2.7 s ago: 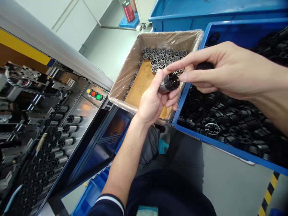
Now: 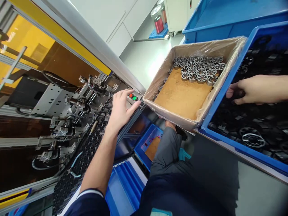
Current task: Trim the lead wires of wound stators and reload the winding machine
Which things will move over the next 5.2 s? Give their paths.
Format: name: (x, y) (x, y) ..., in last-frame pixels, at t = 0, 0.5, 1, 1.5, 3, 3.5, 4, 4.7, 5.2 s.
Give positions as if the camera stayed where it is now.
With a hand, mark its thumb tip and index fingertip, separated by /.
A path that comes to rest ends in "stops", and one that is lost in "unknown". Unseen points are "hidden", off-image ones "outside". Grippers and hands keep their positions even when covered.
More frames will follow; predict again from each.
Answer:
silver cylindrical stator core: hidden hidden (195, 72) (197, 92) (196, 88) (197, 88) (196, 89) (191, 92) (189, 90)
silver cylindrical stator core: hidden hidden (189, 83) (198, 103) (195, 99) (197, 103) (201, 104) hidden hidden
black plastic end cap: hidden hidden (240, 62) (205, 89) hidden hidden hidden hidden hidden
black plastic end cap: hidden hidden hidden hidden (214, 82) (206, 86) (203, 88) (200, 90) (199, 88)
black plastic end cap: hidden hidden (262, 55) (237, 80) (252, 74) (244, 77) (241, 80) (240, 85) (240, 88)
left hand: (140, 102)/(137, 93) (183, 83)/(186, 71) (197, 57)/(201, 69) (191, 73)/(216, 74) (191, 62)/(206, 79) (198, 65)/(212, 78) (220, 67)/(222, 82) (215, 79)/(209, 83) (217, 81)/(212, 77)
right hand: (233, 102)/(229, 101) (243, 84)/(235, 78) (232, 71)/(222, 64) (208, 84)/(202, 82) (213, 79)/(207, 74) (208, 82)/(204, 82) (208, 83)/(209, 89) (214, 78)/(220, 70) (204, 90)/(197, 86)

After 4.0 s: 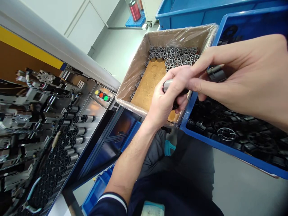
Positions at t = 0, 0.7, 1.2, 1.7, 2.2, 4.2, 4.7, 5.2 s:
silver cylindrical stator core: (169, 86) (166, 89) (163, 87) (162, 88) (167, 91) (161, 99) (81, 133) (85, 132)
silver cylindrical stator core: (176, 105) hidden hidden hidden hidden hidden hidden (147, 85)
black plastic end cap: (177, 84) (174, 87) (172, 84) (170, 86) (175, 93) hidden hidden hidden
black plastic end cap: (216, 73) (216, 79) (215, 84) (210, 86) (220, 92) hidden hidden (181, 82)
left hand: (193, 55)/(197, 76) (189, 72)/(183, 78) (191, 75)/(186, 70) (191, 77)/(178, 72) (199, 88)/(197, 83) (182, 91)/(173, 98) (87, 135)/(75, 131) (130, 66)/(155, 82)
right hand: (182, 78)/(183, 86) (187, 71)/(194, 61) (179, 87)/(170, 82) (175, 90)/(167, 84) (180, 89)/(166, 83) unknown

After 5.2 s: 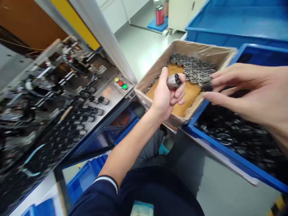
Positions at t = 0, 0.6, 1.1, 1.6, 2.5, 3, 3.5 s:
silver cylindrical stator core: (173, 82) (196, 88) (195, 91) (195, 88) (195, 85) (201, 88) (202, 89)
black plastic end cap: hidden hidden hidden (250, 67) (222, 78) (208, 88) (209, 86)
left hand: (164, 62)/(183, 80) (197, 64)/(205, 90) (200, 72)/(210, 80) (188, 55)/(204, 87) (193, 65)/(206, 82) (207, 59)/(219, 82) (212, 64)/(217, 81)
right hand: (204, 94)/(210, 85) (201, 94)/(202, 82) (202, 94)/(201, 83) (252, 61)/(252, 55) (213, 86)/(215, 74) (208, 87)/(210, 81) (210, 84)/(211, 83)

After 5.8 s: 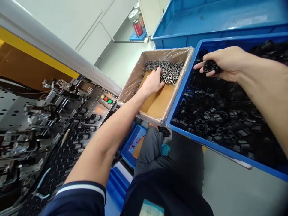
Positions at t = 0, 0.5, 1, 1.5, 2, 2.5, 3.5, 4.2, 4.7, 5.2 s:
silver cylindrical stator core: hidden (161, 80) (162, 90) (160, 93) (157, 94) (155, 94) (161, 91) (157, 93) (155, 89) (157, 91)
silver cylindrical stator core: hidden (158, 91) (165, 101) (163, 103) (161, 103) (159, 103) (163, 103) (158, 102) (159, 98) (160, 102)
black plastic end cap: (210, 67) (195, 70) (167, 77) (159, 88) (160, 90) (158, 93) (162, 88) hidden hidden hidden
black plastic end cap: hidden hidden hidden hidden hidden hidden hidden (180, 74) (172, 73) (160, 86)
black plastic end cap: hidden hidden hidden hidden (181, 85) (181, 84) (182, 82) (192, 84) (185, 84) (176, 84)
left hand: (161, 85)/(162, 76) (155, 64)/(165, 80) (147, 75)/(173, 88) (145, 77)/(172, 80) (154, 81)/(165, 82) (152, 81)/(165, 84) (157, 78)/(172, 80) (150, 74)/(164, 90) (149, 80)/(157, 78) (151, 73)/(165, 92)
right hand: (199, 62)/(202, 63) (184, 62)/(187, 69) (161, 86)/(165, 83) (158, 94)/(158, 91) (156, 96)/(162, 88) (157, 98)/(155, 93) (160, 87)/(159, 85) (168, 77)/(171, 71) (164, 73)/(171, 72) (160, 91)/(160, 87)

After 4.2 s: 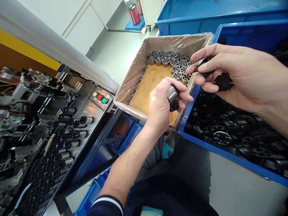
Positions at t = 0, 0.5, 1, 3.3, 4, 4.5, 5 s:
silver cylindrical stator core: (172, 94) (165, 87) (172, 89) hidden hidden hidden hidden
silver cylindrical stator core: (174, 105) (170, 99) (175, 105) (139, 85) (169, 91) (170, 92) (165, 91)
black plastic end cap: (206, 66) (195, 65) (180, 83) hidden hidden hidden hidden
black plastic end cap: (224, 82) (215, 81) (206, 81) (188, 77) (178, 89) (177, 89) (171, 90)
left hand: (165, 64)/(182, 89) (158, 74)/(170, 71) (165, 64)/(181, 92) (135, 72)/(148, 75) (167, 72)/(177, 88) (171, 74)/(186, 80) (156, 56)/(174, 87)
right hand: (187, 70)/(190, 62) (185, 64)/(192, 63) (177, 90)/(181, 85) (173, 86)/(188, 69) (179, 87)/(181, 85) (178, 87)/(183, 90) unknown

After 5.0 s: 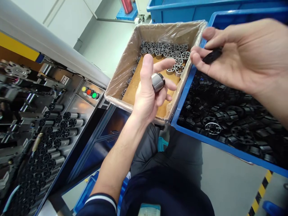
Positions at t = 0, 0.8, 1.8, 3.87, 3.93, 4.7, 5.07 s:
silver cylindrical stator core: (157, 82) (164, 78) (159, 79) hidden hidden hidden hidden
black plastic end cap: hidden (178, 71) (170, 73) hidden hidden hidden hidden
left hand: (145, 41)/(167, 77) (162, 44)/(174, 81) (151, 60)/(167, 82) (92, 115)/(86, 101) (104, 109)/(99, 94) (175, 65)/(171, 63) (174, 43)/(178, 61)

